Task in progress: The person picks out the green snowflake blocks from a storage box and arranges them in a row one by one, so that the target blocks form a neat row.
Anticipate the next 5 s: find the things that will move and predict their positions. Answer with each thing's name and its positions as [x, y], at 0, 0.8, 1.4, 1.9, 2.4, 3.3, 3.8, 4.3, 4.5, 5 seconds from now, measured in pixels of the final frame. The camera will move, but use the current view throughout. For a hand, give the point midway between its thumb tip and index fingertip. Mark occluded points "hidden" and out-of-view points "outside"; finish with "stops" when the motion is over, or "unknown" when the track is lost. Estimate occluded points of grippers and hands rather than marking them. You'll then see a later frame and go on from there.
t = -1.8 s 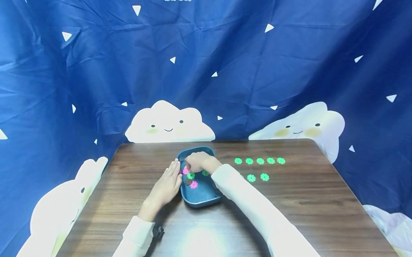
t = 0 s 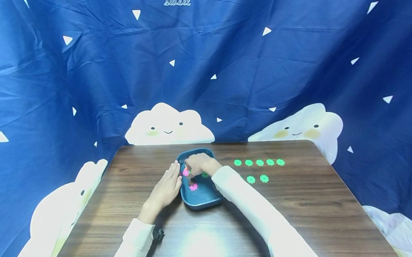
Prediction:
green snowflake block: [191, 174] [199, 163] [215, 158] [232, 157] [248, 159] [269, 168] [276, 174] [276, 177] stops
right hand: [193, 173] [202, 165] [218, 158] [236, 158] [253, 160] [273, 169] [279, 175] [279, 177] stops

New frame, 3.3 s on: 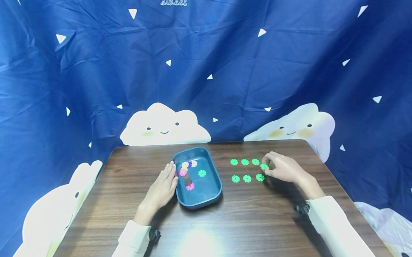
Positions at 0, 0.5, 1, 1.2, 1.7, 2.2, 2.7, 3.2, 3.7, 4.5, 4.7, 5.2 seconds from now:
green snowflake block: [265, 166] [272, 173] [272, 176] stops
right hand: [268, 167] [275, 173] [275, 176] [274, 176] [275, 177] [267, 169] [237, 161] [212, 160] [202, 164] [204, 172] stops

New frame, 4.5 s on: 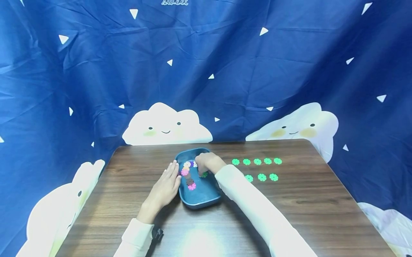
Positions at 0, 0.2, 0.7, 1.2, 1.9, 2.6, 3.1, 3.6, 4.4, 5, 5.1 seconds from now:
green snowflake block: [204, 174] [204, 174] hidden hidden hidden [195, 170] [194, 169] [198, 164] [220, 161] [241, 162] [244, 162]
right hand: [206, 172] [206, 172] [207, 172] [204, 174] [201, 172] [199, 170] [198, 168] [202, 166] [225, 161] [246, 162] [249, 162]

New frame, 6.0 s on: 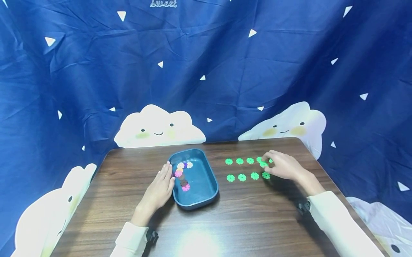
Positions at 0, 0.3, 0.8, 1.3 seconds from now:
green snowflake block: [263, 164] [272, 167] [276, 172] [277, 174]
right hand: [268, 165] [275, 168] [279, 172] [280, 174]

